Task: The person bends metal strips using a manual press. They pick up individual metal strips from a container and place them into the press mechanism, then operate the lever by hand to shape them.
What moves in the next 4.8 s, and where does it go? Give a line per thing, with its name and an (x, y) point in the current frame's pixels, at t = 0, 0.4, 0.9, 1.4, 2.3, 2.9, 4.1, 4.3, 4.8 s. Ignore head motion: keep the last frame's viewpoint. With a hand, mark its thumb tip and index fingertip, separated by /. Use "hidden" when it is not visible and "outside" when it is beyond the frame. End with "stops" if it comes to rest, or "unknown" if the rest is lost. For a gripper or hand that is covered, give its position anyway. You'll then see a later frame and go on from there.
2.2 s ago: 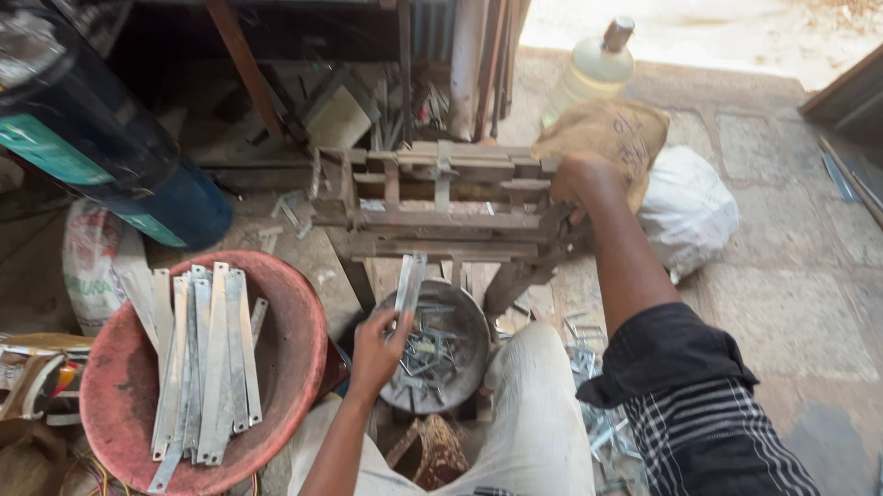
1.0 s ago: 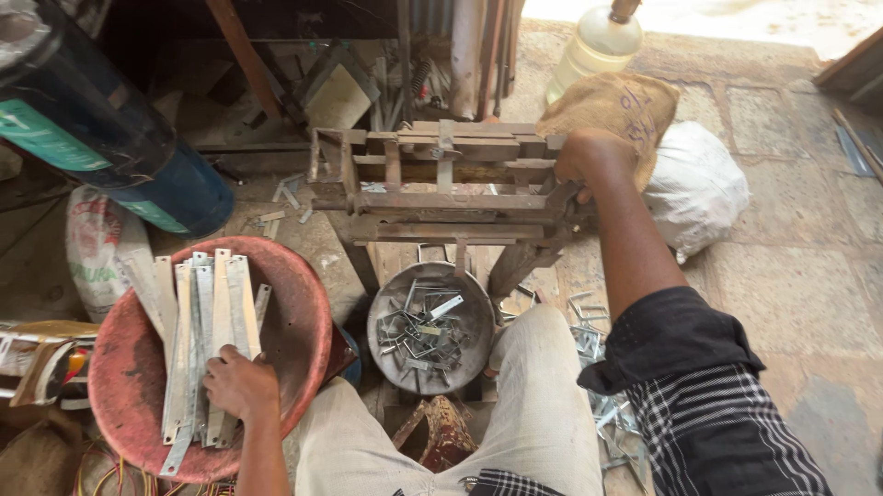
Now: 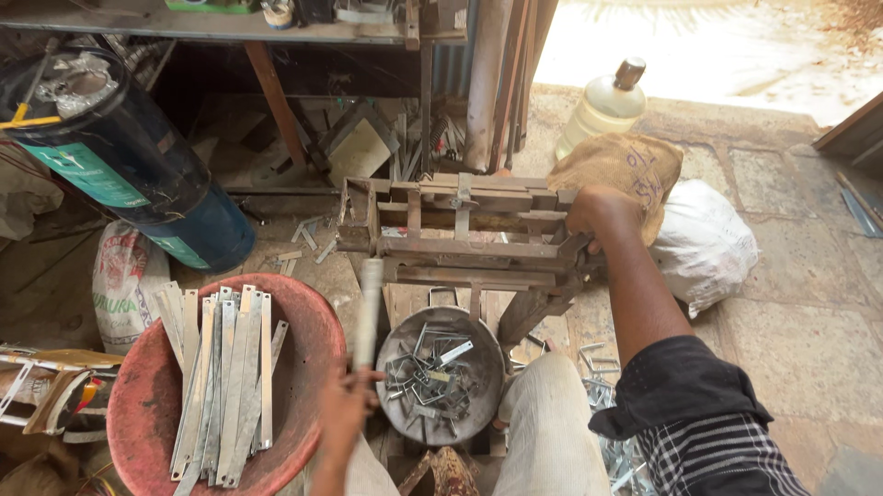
press lever handle: (575, 242) (576, 248) (579, 247) (584, 263) (581, 243) (576, 243) (574, 241) (574, 245) (571, 290)
metal strip: (368, 317) (424, 316) (433, 268) (430, 270) (432, 250) (424, 318) (431, 249) (432, 249) (431, 263)
left hand: (363, 368)/(359, 360) (419, 354)/(428, 352) (435, 292)/(442, 298) (431, 292)/(437, 295) (445, 283)/(434, 269) (431, 345)/(440, 345) (433, 277)/(440, 285) (433, 278)/(440, 284) (395, 288)/(402, 297)
right hand: (577, 227)/(584, 239) (578, 229)/(586, 234) (580, 230)/(587, 235) (576, 264)/(592, 260) (574, 229)/(586, 236) (577, 225)/(586, 231) (582, 220)/(587, 232) (582, 222)/(587, 231) (566, 303)/(579, 303)

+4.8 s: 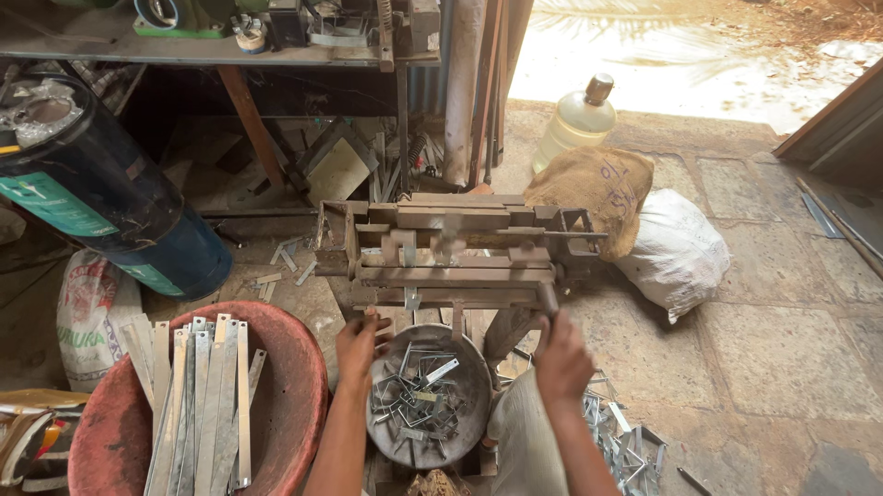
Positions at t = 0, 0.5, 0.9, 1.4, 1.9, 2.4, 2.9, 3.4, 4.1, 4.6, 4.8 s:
press lever handle: (549, 303) (563, 261) (549, 254) (551, 252) (552, 255) (558, 258) (557, 258) (557, 260) (557, 258) (554, 306) (556, 300)
metal strip: (410, 282) (416, 252) (405, 337) (423, 365) hidden hidden hidden hidden hidden hidden hidden
metal strip: hidden hidden hidden hidden hidden (246, 365) (283, 349) (413, 323) (413, 281) (414, 322) (414, 322)
left hand: (374, 309)/(381, 318) (412, 283)/(405, 276) (401, 376)/(396, 368) (441, 406)/(447, 388) (275, 389)/(251, 387) (250, 414)/(227, 417) (288, 410)/(289, 410) (412, 359)/(415, 350) (414, 317)/(419, 312) (399, 322)/(393, 317) (385, 333)/(384, 314)
right hand: (545, 317)/(557, 316) (557, 248)/(567, 250) (547, 236)/(559, 242) (550, 232)/(565, 237) (552, 234)/(567, 240) (561, 235)/(572, 242) (561, 236)/(571, 241) (562, 237)/(572, 243) (564, 234)/(570, 240) (550, 320)/(564, 317) (552, 313)/(565, 306)

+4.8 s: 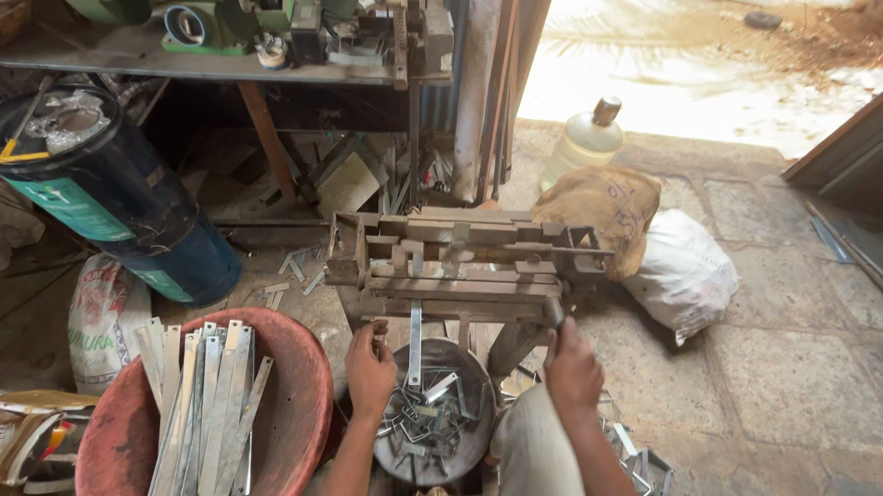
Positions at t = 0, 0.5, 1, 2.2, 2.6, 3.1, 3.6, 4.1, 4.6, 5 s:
press lever handle: (556, 314) (561, 274) (561, 276) (560, 279) (551, 317) (560, 277) (557, 264) (556, 265) (555, 263) (559, 270)
metal strip: (415, 331) (416, 280) (419, 344) (419, 275) (419, 296) (422, 265) (435, 409) (429, 373) hidden hidden
left hand: (387, 341)/(386, 323) (420, 309)/(410, 304) (421, 375)/(432, 379) (421, 299)/(425, 321) (393, 307)/(406, 323) (416, 283)/(418, 286) (429, 427)/(421, 427) (431, 401)/(431, 376) (267, 410)/(235, 414) (244, 433)/(227, 433)
right hand: (552, 327)/(565, 321) (559, 257)/(566, 266) (566, 252)/(572, 260) (565, 262)/(573, 262) (547, 334)/(558, 335) (564, 256)/(571, 261) (562, 245)/(571, 258) stops

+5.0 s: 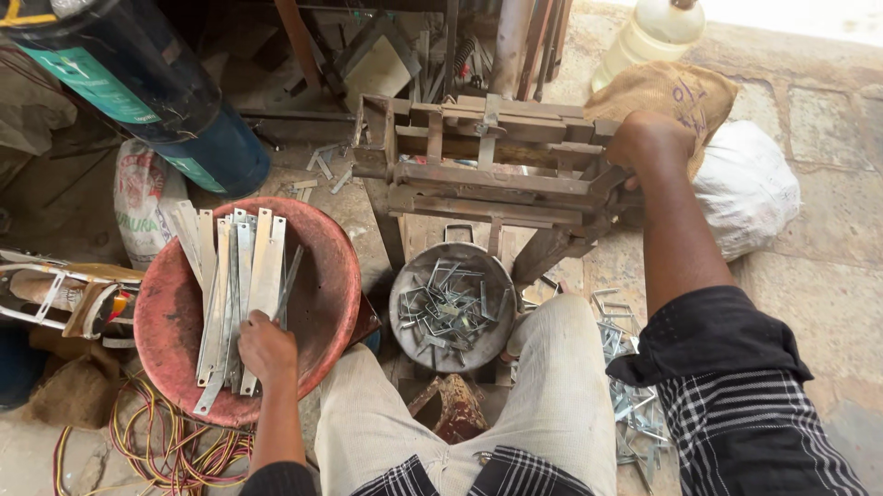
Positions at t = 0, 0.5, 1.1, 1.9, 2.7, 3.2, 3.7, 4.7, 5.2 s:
metal strip: (269, 282) (353, 277) (441, 245) (448, 192) (447, 172) (410, 265) (450, 259) (452, 187) (454, 184)
left hand: (277, 324)/(261, 324) (354, 299)/(353, 300) (441, 266)/(445, 268) (448, 214)/(459, 224) (444, 220)/(445, 192) (428, 276)/(430, 265) (448, 279)/(459, 292) (450, 217)/(462, 228) (449, 214)/(461, 227)
right hand: (621, 153)/(628, 166) (623, 154)/(630, 163) (622, 155)/(627, 164) (621, 163)/(625, 170) (615, 170)/(630, 164) (626, 156)/(630, 152) stops

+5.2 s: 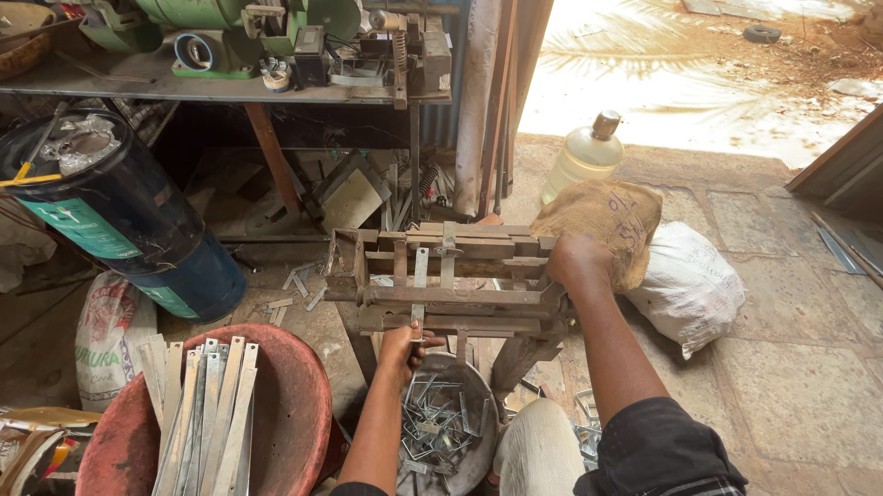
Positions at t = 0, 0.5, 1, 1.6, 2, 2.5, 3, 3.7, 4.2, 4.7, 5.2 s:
press lever handle: (553, 293) (567, 323) (565, 309) (554, 286) (558, 290) (558, 290) (559, 293) (559, 296) (560, 296) (554, 337) (559, 297)
metal strip: (419, 293) (419, 301) (421, 290) (438, 433) (415, 402) hidden hidden hidden hidden hidden hidden
metal strip: hidden hidden hidden (234, 447) (234, 447) (239, 426) (318, 390) (418, 335) (419, 325) (420, 346) (421, 300)
left hand: (417, 322)/(429, 333) (396, 318)/(420, 337) (403, 310)/(408, 313) (432, 443)/(426, 437) (436, 427)/(413, 377) (253, 454)/(216, 456) (313, 437)/(315, 431) (419, 345)/(430, 353) (421, 332)/(433, 338) (391, 342)/(395, 342) (431, 336)/(420, 318)
right hand: (560, 267)/(567, 259) (553, 326)/(562, 315) (553, 319)/(568, 305) (553, 277)/(563, 285) (555, 277)/(563, 281) (555, 277)/(564, 278) (559, 283)/(571, 286) (558, 283)/(568, 289) (558, 284)/(569, 288) (548, 355)/(563, 341) (564, 282)/(569, 289)

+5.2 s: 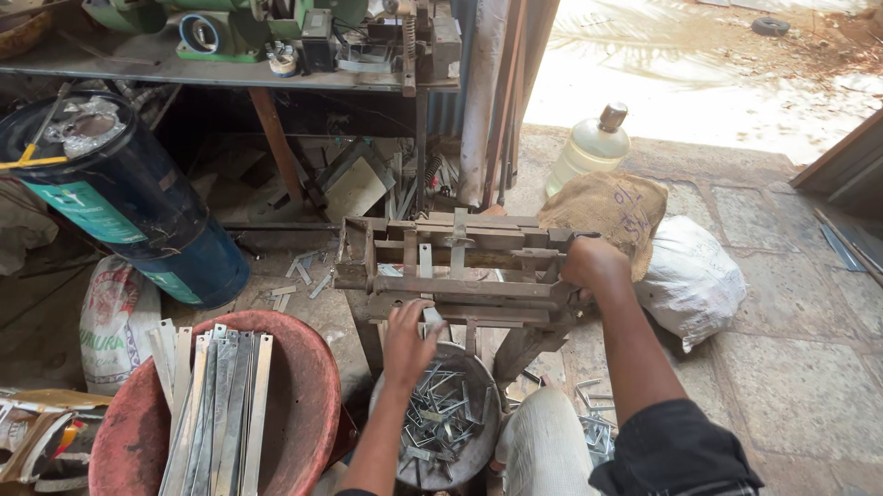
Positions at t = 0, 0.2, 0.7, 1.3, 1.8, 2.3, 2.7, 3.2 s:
press lever handle: (567, 288) (567, 288) (564, 289) (563, 288) (565, 291) (563, 320) (573, 299) (570, 276)
metal strip: (428, 289) (413, 318) (417, 354) (423, 286) (427, 286) (429, 297) (428, 273) (456, 387)
left hand: (437, 325)/(427, 308) (418, 343)/(406, 332) (421, 379)/(429, 391) (424, 309)/(430, 326) (425, 307)/(428, 324) (398, 306)/(409, 315) (430, 301)/(433, 301) (455, 407)/(449, 402)
right hand: (572, 273)/(577, 280) (570, 272)/(575, 277) (571, 268)/(574, 276) (571, 267)/(574, 276) (574, 270)/(577, 276) (552, 343)/(566, 329) (571, 284)/(579, 282) (569, 263)/(578, 269)

